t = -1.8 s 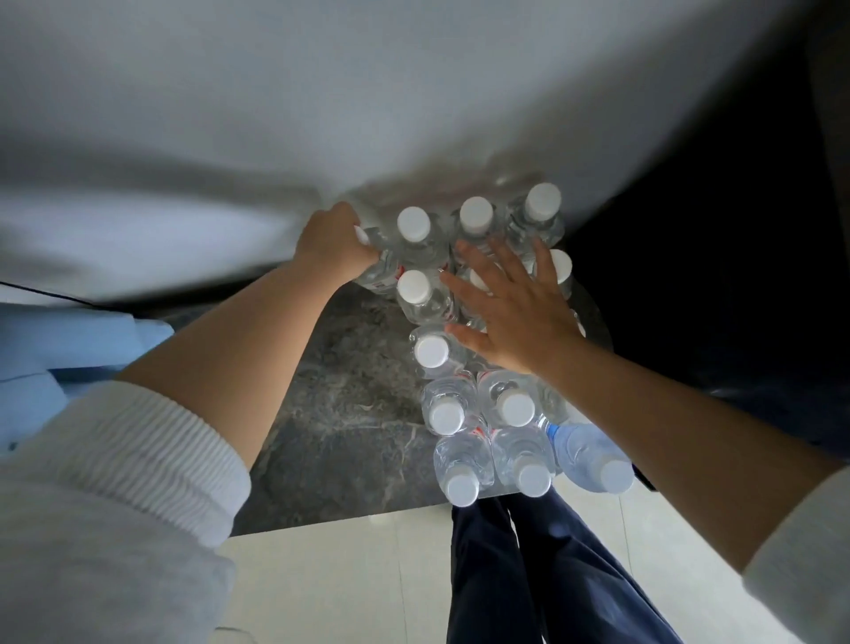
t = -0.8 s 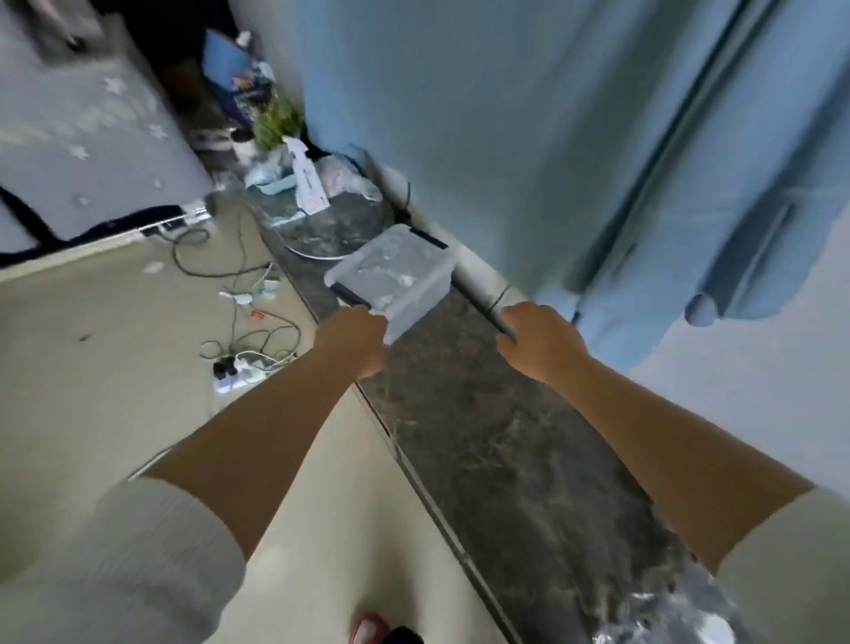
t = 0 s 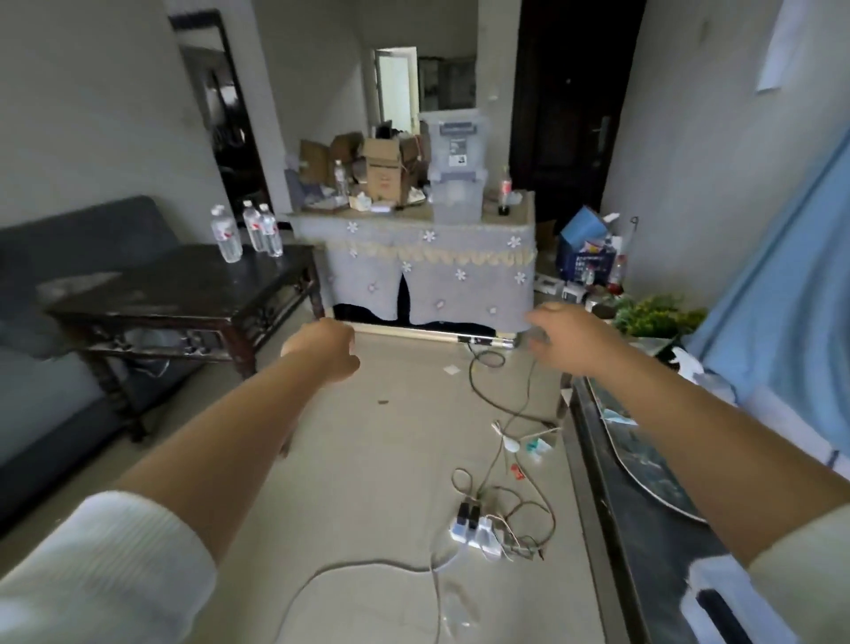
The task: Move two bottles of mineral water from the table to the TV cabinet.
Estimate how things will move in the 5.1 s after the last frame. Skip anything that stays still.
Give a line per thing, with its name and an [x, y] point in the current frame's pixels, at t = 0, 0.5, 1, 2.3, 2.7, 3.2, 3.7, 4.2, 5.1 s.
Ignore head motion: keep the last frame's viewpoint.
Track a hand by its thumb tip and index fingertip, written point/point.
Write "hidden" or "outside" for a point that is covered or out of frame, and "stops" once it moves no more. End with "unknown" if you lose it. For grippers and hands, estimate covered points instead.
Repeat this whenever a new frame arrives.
clear water bottle with red label: [227, 236] [227, 236] [227, 236] [227, 236] [217, 233] [220, 239] [259, 223] [316, 215] [433, 291]
clear water bottle with red label: [271, 232] [271, 232] [271, 232] [271, 232] [263, 231] [264, 231] [289, 212] [353, 215] [409, 302]
left hand: [350, 356]/[347, 340] [242, 222]/[235, 213] [189, 182]/[187, 173] [206, 194]/[202, 194] [211, 203]/[206, 202] [220, 210]/[215, 212] [259, 193]/[255, 193] [315, 189]/[314, 186] [410, 247]/[422, 246]
right hand: [528, 337]/[523, 314] [367, 208]/[362, 193] [282, 178]/[281, 169] [256, 189]/[257, 190] [253, 207]/[250, 209] [257, 209]/[253, 209] [281, 192]/[280, 186] [337, 188]/[340, 186] [394, 245]/[402, 247]

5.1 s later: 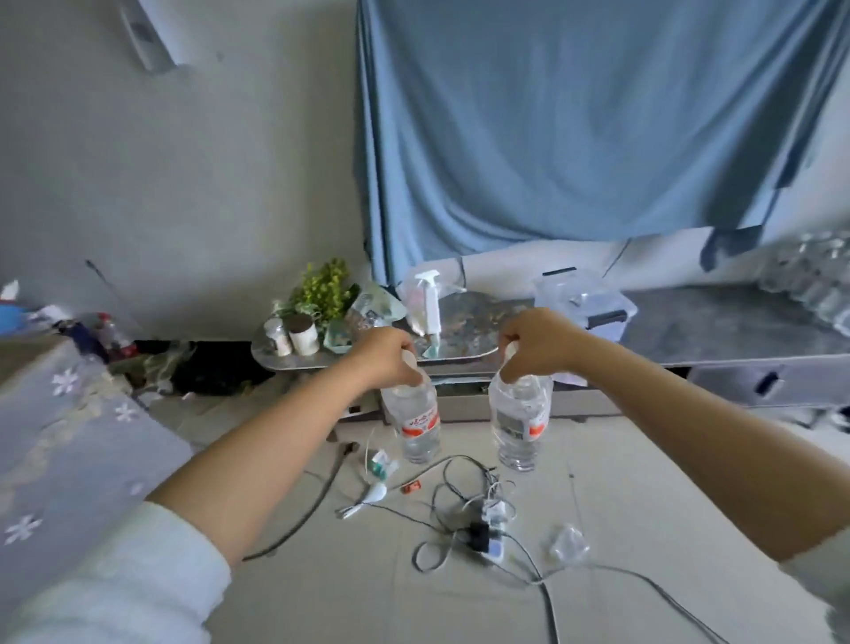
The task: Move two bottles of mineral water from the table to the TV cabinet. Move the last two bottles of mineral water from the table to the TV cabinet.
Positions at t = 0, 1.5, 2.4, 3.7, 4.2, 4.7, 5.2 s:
clear water bottle with red label: [413, 413] outside [848, 240] [831, 263] [824, 262] [824, 262] hidden
clear water bottle with red label: [519, 414] outside outside [839, 285] [831, 281] [832, 271] hidden
left hand: [423, 378]/[414, 362] outside outside/[843, 230] [828, 260]/[826, 260] [803, 263]/[796, 264] [803, 259]/[798, 264] [771, 260]/[758, 267]
right hand: [492, 371]/[497, 359] outside outside outside/[849, 275] [845, 263]/[842, 267] [841, 254]/[833, 259] [787, 250]/[778, 258]

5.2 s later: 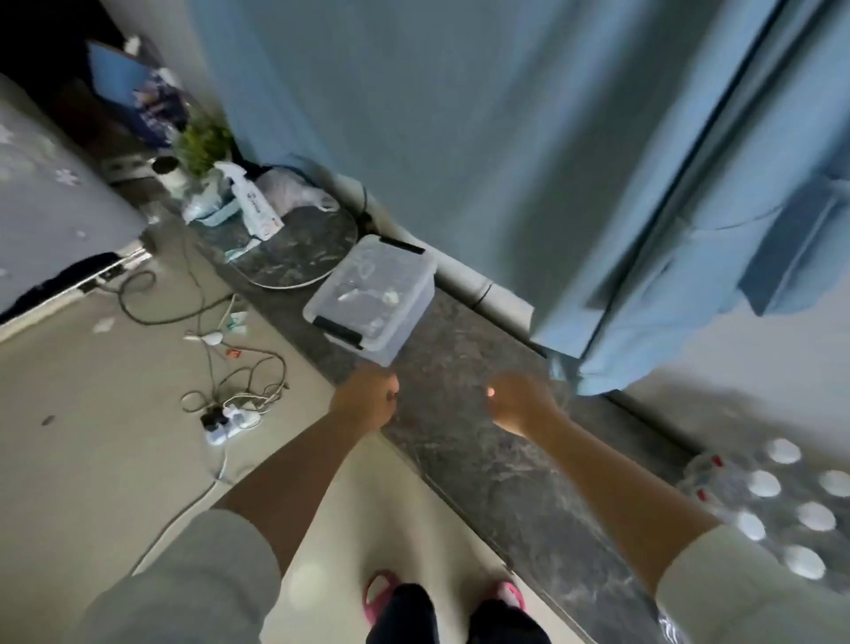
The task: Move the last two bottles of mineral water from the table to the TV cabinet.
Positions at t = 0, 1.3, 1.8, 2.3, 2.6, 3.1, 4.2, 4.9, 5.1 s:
left hand: [389, 388]/[393, 386] outside outside outside outside outside outside outside outside
right hand: [492, 395]/[489, 397] outside outside outside outside outside outside outside outside

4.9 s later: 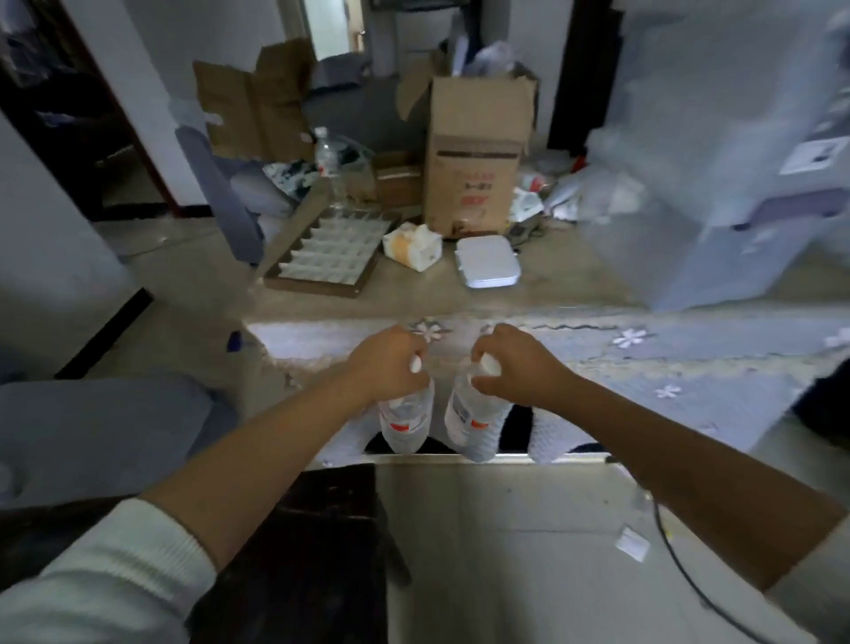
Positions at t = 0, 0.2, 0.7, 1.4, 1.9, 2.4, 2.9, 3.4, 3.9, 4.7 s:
clear water bottle with red label: [405, 413] [557, 431] outside hidden hidden hidden hidden hidden hidden hidden
clear water bottle with red label: [475, 413] [656, 439] outside hidden hidden hidden hidden hidden hidden hidden
left hand: [426, 372]/[418, 362] [601, 383]/[592, 379] outside unknown
right hand: [466, 377]/[466, 353] [657, 399]/[659, 375] outside unknown

